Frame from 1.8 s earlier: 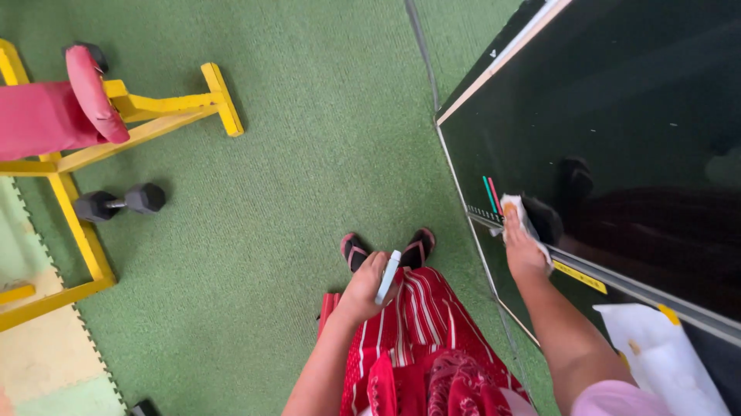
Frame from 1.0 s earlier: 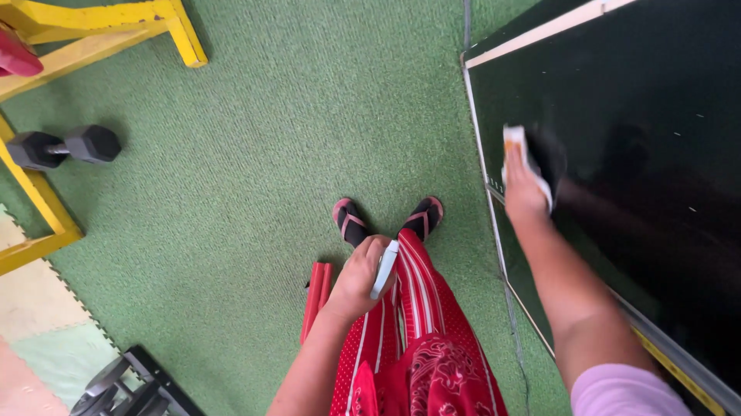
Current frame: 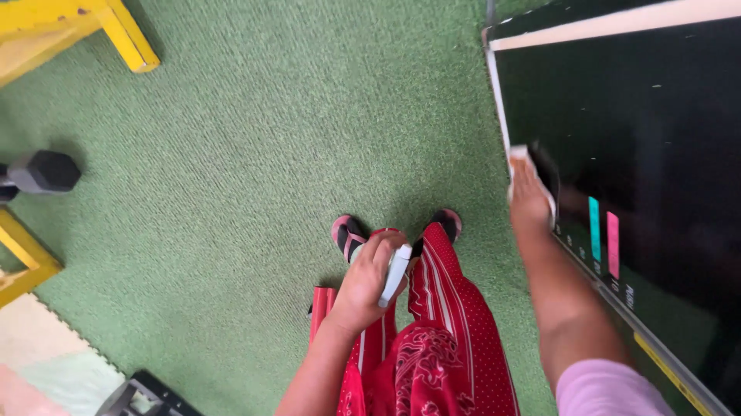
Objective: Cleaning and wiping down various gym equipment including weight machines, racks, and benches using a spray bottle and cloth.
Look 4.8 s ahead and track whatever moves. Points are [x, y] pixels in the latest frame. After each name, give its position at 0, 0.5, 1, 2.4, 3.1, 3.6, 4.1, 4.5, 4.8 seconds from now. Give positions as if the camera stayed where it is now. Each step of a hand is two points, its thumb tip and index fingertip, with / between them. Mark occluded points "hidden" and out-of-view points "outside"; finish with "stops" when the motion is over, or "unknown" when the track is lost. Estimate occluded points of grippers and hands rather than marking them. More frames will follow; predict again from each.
pale green spray bottle: [394, 276] [441, 403] outside outside outside outside outside outside outside
orange and white cleaning cloth: [524, 171] [624, 116] outside outside outside outside outside outside outside
left hand: [402, 277]/[402, 241] [448, 403]/[467, 365] outside outside outside outside outside outside outside
right hand: [517, 193]/[517, 168] [597, 169]/[607, 118] outside outside outside unknown

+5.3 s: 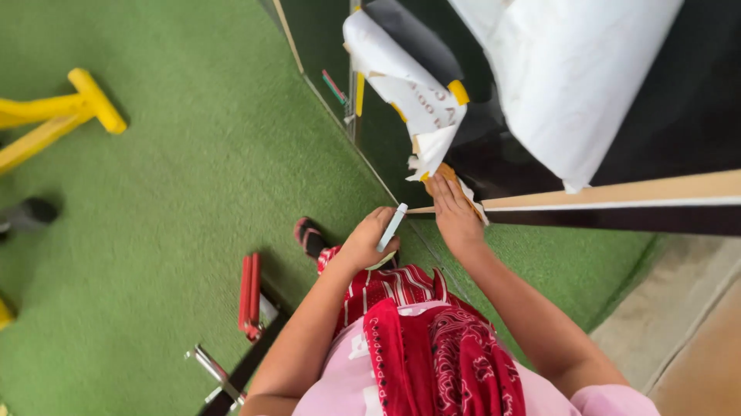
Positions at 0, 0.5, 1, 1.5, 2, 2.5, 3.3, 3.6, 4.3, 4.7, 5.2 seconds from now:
pale green spray bottle: [391, 230] [363, 253] [304, 306] [344, 278] [332, 253] [326, 230] [324, 235] [330, 252] [363, 277] [415, 283] [494, 293]
orange and white cleaning cloth: [456, 187] [392, 212] [352, 262] [411, 179] [373, 144] [406, 211] [406, 200] [397, 162] [447, 218] [491, 259] outside
left hand: [395, 243]/[399, 215] [368, 265]/[364, 240] [347, 292]/[343, 270] [348, 287]/[338, 266] [340, 254]/[327, 239] [331, 232]/[321, 217] [330, 237]/[320, 220] [336, 256]/[326, 235] [366, 288]/[364, 260] [416, 294]/[424, 263] [499, 299]/[513, 270]
right hand: [445, 213]/[438, 187] [400, 208]/[393, 199] [357, 256]/[347, 246] [417, 208]/[410, 193] [378, 166]/[372, 152] [409, 225]/[406, 215] [411, 216]/[407, 205] [400, 181]/[398, 169] [459, 242]/[448, 221] [504, 261]/[506, 243] [688, 241]/outside

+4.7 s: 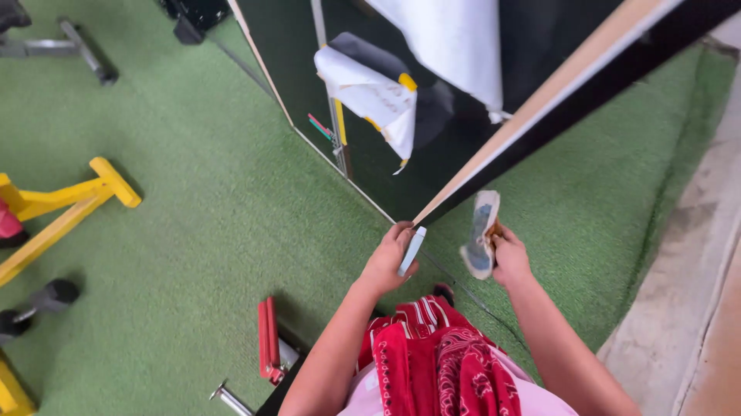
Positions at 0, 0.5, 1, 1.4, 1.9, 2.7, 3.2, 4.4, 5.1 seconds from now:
pale green spray bottle: [411, 252] [477, 235] [483, 264] [477, 256] [439, 260] [446, 245] [473, 242] [472, 239] [506, 221]
orange and white cleaning cloth: [483, 235] [648, 70] [492, 172] [523, 156] [524, 166] [466, 200] [443, 212] [574, 85] [640, 37]
left hand: [414, 262]/[415, 232] [483, 241]/[487, 211] [492, 264]/[485, 237] [488, 258]/[480, 233] [452, 262]/[449, 240] [450, 251]/[458, 235] [474, 247]/[480, 233] [484, 234]/[476, 218] [512, 215]/[513, 194]
right hand: [495, 232]/[493, 217] [587, 121]/[644, 79] [494, 175]/[491, 153] [500, 184]/[526, 152] [488, 194]/[525, 169] [456, 216]/[466, 200] [438, 216]/[439, 208] [580, 128]/[569, 94] [591, 93]/[635, 35]

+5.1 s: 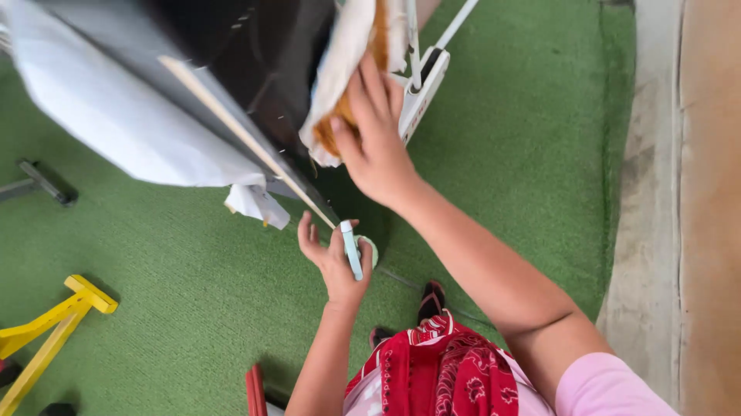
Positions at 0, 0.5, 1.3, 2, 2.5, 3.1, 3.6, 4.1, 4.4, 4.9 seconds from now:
pale green spray bottle: [355, 251] [350, 251] [353, 250] [440, 230] [483, 211] [468, 126] [438, 116] [437, 103] [440, 50] outside
orange and white cleaning cloth: [350, 75] [321, 13] [367, 84] [453, 185] [483, 185] [497, 36] outside outside outside outside
left hand: [361, 243]/[352, 224] [354, 244]/[346, 223] [358, 247]/[348, 225] [443, 230]/[425, 214] [492, 216]/[479, 206] [476, 132]/[467, 113] [447, 120]/[441, 102] [445, 102]/[441, 89] [447, 43]/[437, 30] outside
right hand: [342, 129]/[341, 76] [314, 95]/[290, 47] [352, 120]/[359, 76] [467, 180]/[450, 178] [500, 180]/[480, 181] [505, 44]/[495, 29] [461, 0]/outside outside outside outside

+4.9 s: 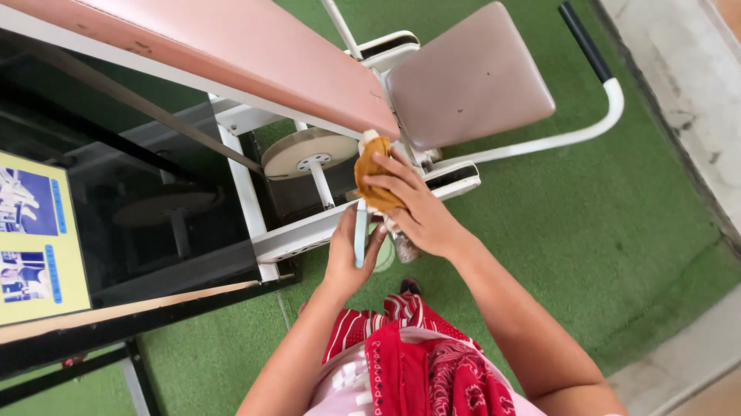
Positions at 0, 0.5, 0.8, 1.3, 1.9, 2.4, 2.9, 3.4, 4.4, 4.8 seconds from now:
pale green spray bottle: [365, 237] [363, 201] [350, 178] [385, 174] [384, 165] [388, 187] [320, 308] [283, 319] [269, 277] [269, 271]
orange and white cleaning cloth: [380, 176] [380, 150] [391, 162] [391, 167] [411, 190] [403, 234] [354, 281] [305, 296] [306, 219] [352, 197]
left hand: [385, 226]/[372, 205] [392, 187]/[366, 174] [381, 171]/[357, 160] [383, 164]/[358, 145] [385, 159]/[352, 148] [376, 176]/[354, 155] [326, 307]/[329, 292] [289, 321]/[287, 304] [277, 275]/[274, 261] [277, 269]/[274, 255]
right hand: [392, 204]/[371, 178] [382, 139]/[378, 157] [392, 161]/[386, 166] [399, 161]/[389, 160] [410, 183]/[410, 185] [426, 218]/[401, 216] [374, 276]/[361, 271] [322, 290]/[311, 295] [309, 238]/[293, 223] [358, 214]/[342, 203]

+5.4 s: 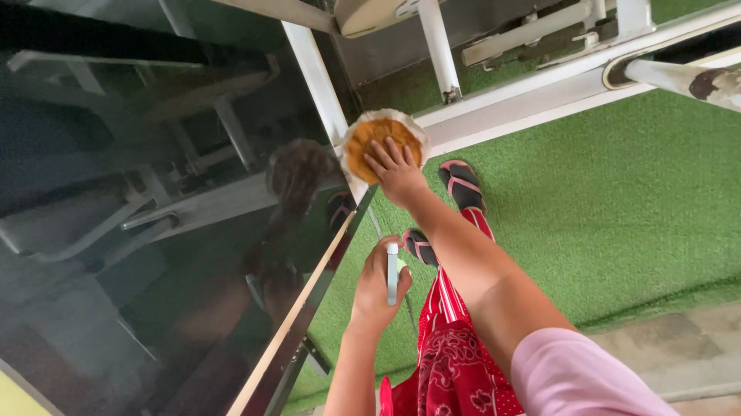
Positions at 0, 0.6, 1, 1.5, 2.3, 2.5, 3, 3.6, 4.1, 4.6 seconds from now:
pale green spray bottle: [394, 273] [419, 282] [427, 327] [481, 383] outside outside outside outside outside outside
orange and white cleaning cloth: [383, 144] [577, 116] [449, 273] [515, 347] outside outside outside outside outside outside
left hand: [405, 270]/[396, 241] [434, 281]/[424, 249] [434, 335]/[428, 303] [479, 397]/[486, 367] outside outside outside outside outside outside
right hand: [391, 173]/[367, 149] [574, 125]/[572, 114] [483, 284]/[463, 271] [543, 370]/[518, 346] outside outside outside outside outside outside

